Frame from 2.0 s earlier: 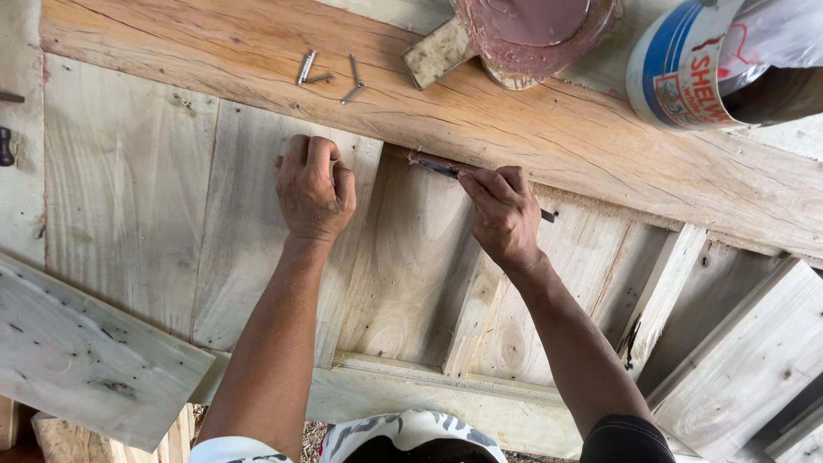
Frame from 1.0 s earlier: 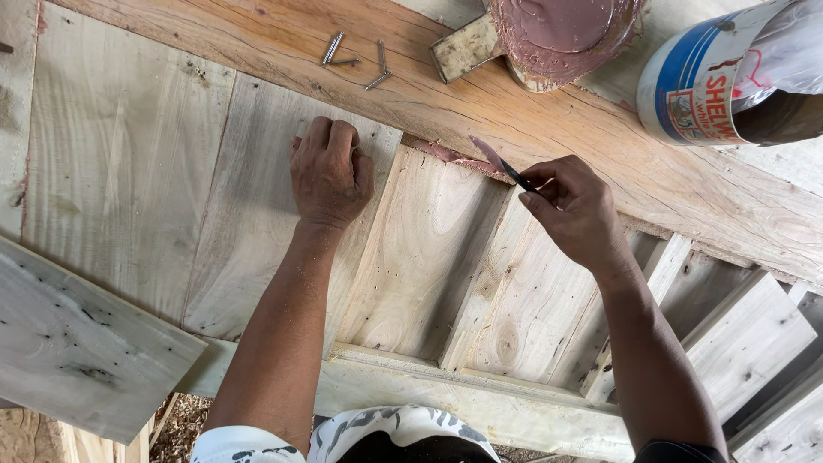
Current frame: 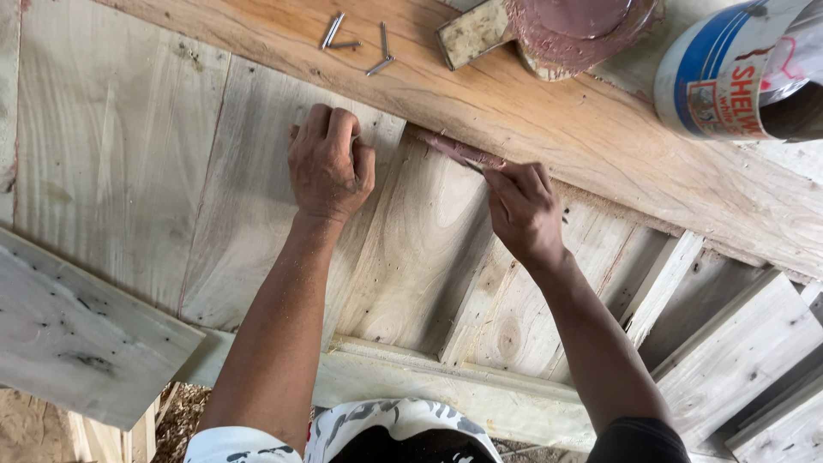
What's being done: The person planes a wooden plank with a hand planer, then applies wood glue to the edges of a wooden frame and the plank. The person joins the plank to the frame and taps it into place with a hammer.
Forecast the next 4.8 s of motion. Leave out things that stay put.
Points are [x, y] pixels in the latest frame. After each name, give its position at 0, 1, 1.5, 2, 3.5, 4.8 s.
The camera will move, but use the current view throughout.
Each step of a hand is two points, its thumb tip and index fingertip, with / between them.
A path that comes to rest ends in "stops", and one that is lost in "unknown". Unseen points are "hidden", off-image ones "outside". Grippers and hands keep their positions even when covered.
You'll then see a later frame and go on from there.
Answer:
thin dark metal glue spreader blade: [502, 180] [487, 169] [509, 175] [539, 191] [510, 267] [416, 369]
left hand: [353, 146]/[351, 140] [352, 149]/[351, 141] [351, 148]/[350, 139] [350, 148]/[351, 138] [356, 144]/[351, 138] [322, 227]/[321, 233]
right hand: [487, 181]/[483, 174] [483, 160]/[481, 158] [505, 169]/[505, 167] [530, 179]/[530, 178] [522, 281]/[526, 271] [423, 374]/[406, 371]

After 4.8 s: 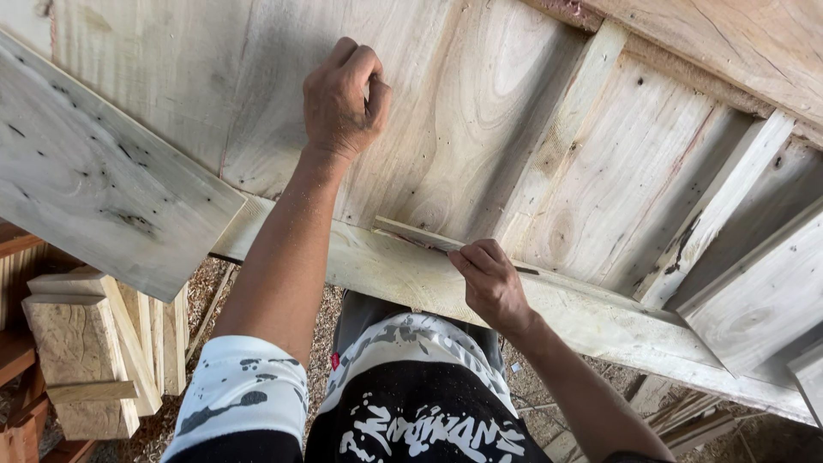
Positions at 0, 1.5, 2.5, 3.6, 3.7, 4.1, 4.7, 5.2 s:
thin dark metal glue spreader blade: [463, 255] outside outside [452, 247] [457, 248] [516, 262] [522, 272] [529, 278]
right hand: [469, 262]/[452, 256] outside outside [440, 244]/[429, 244] [448, 243]/[436, 243] [515, 266]/[505, 261] [514, 274]/[507, 273] [526, 279]/[517, 275]

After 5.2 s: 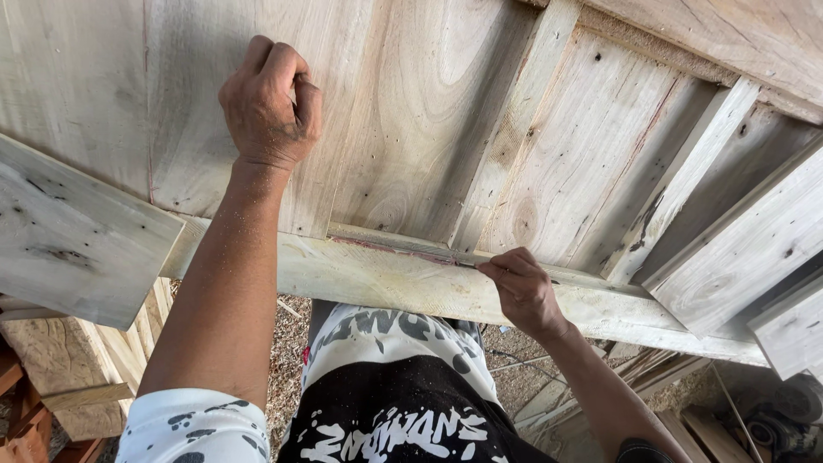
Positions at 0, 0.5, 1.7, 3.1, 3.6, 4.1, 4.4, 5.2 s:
thin dark metal glue spreader blade: [491, 270] [454, 254] [419, 248] [488, 224] outside outside outside [507, 275]
right hand: [489, 271]/[479, 268] [456, 261]/[443, 250] [413, 242]/[402, 246] [496, 234]/[495, 231] outside outside outside [500, 274]/[489, 270]

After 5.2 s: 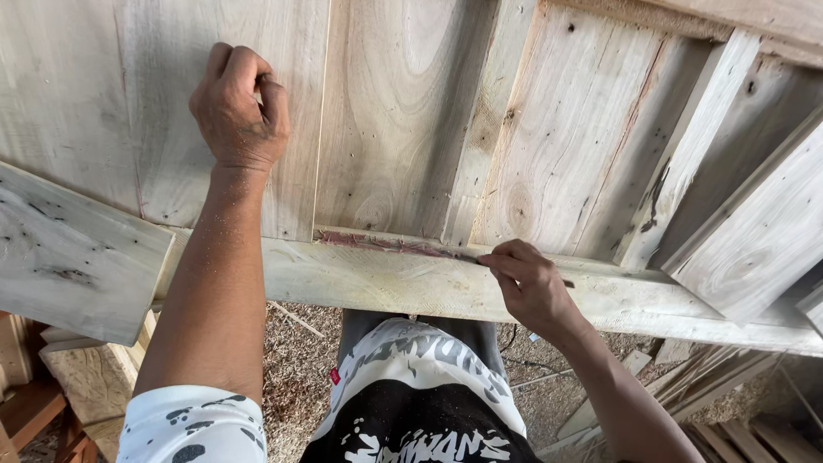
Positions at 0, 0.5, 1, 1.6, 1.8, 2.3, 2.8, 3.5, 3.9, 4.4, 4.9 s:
thin dark metal glue spreader blade: [499, 268] [505, 249] [497, 253] [473, 237] [478, 250] [431, 177] [509, 204] [452, 347] [587, 411] [577, 438] [300, 397]
pale wooden plank with dark knots: [54, 251] [54, 251] [54, 251] [54, 251] [54, 251] [54, 251] [54, 251] [9, 292] outside outside outside
left hand: [256, 83]/[263, 83] [256, 83]/[263, 87] [261, 82]/[266, 82] [262, 75]/[263, 77] [265, 80]/[265, 82] [264, 78]/[257, 74] [7, 304]/[1, 301] outside/[2, 333] outside outside outside
right hand: [492, 267]/[480, 264] [501, 254]/[486, 249] [489, 252]/[475, 249] [468, 240]/[451, 238] [467, 254]/[451, 249] [452, 191]/[445, 175] [515, 211]/[512, 196] [462, 351]/[449, 324] [615, 419]/[604, 419] [604, 448]/[584, 437] [325, 418]/[302, 399]

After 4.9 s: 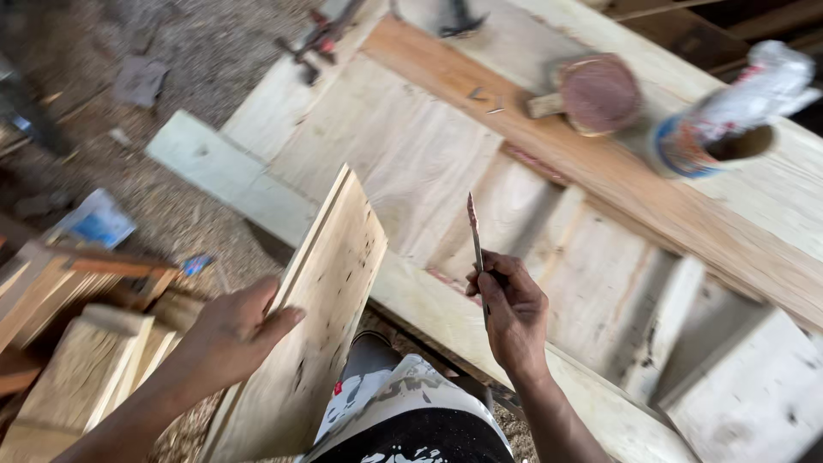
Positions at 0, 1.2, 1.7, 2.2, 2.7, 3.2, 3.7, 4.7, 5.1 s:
thin dark metal glue spreader blade: [480, 260] [343, 196] [358, 206] [369, 228] [340, 247] [312, 246] [339, 271] [404, 168] [415, 140]
pale wooden plank with dark knots: [311, 322] [316, 301] [335, 293] [334, 289] [312, 293] [315, 278] [319, 282] [313, 301] [318, 305]
left hand: [302, 317]/[283, 305] [296, 367]/[282, 344] [317, 354]/[302, 321] [315, 353]/[299, 321] [290, 346]/[270, 311] [298, 344]/[284, 315] [304, 340]/[284, 306] [264, 357]/[261, 325] [249, 366]/[260, 346]
right hand: [483, 279]/[480, 261] [344, 209]/[343, 189] [363, 226]/[354, 204] [376, 244]/[364, 229] [351, 256]/[344, 229] [315, 259]/[308, 237] [350, 286]/[336, 262] [400, 176]/[378, 165] [406, 147]/[384, 147]

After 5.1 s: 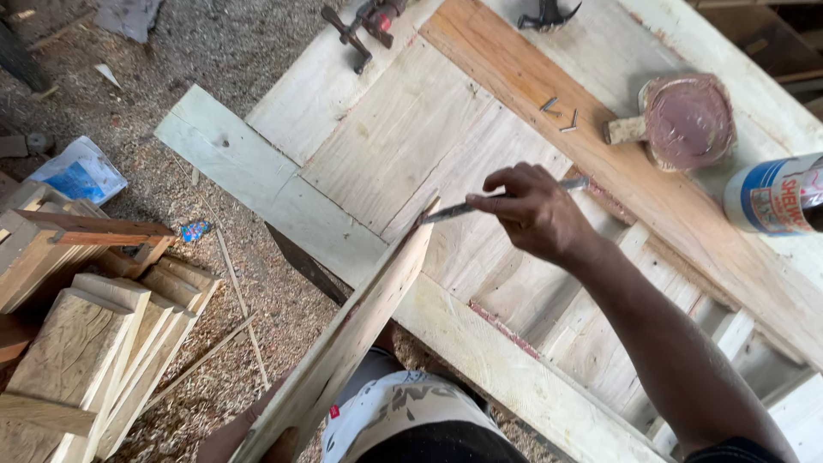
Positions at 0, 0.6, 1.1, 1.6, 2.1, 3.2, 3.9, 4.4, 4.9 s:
thin dark metal glue spreader blade: [504, 201] [510, 187] [526, 240] [531, 271] [509, 339] [516, 343] [497, 304] [409, 259] [409, 275]
pale wooden plank with dark knots: [347, 337] [349, 342] [369, 336] [386, 340] [385, 363] [391, 367] [377, 359] [349, 350] [347, 355]
left hand: [275, 410]/[285, 382] [267, 424]/[281, 386] [318, 425]/[322, 373] [337, 394]/[351, 392] [355, 436]/[344, 403] [363, 452]/[353, 414] [347, 461]/[327, 409] [312, 453]/[292, 430] [309, 454]/[282, 432]
right hand: [490, 205]/[466, 204] [502, 193]/[482, 187] [514, 234]/[501, 230] [518, 259]/[500, 254] [506, 339]/[479, 325] [510, 348]/[489, 326] [502, 309]/[486, 298] [415, 265]/[405, 255] [412, 282]/[403, 269]

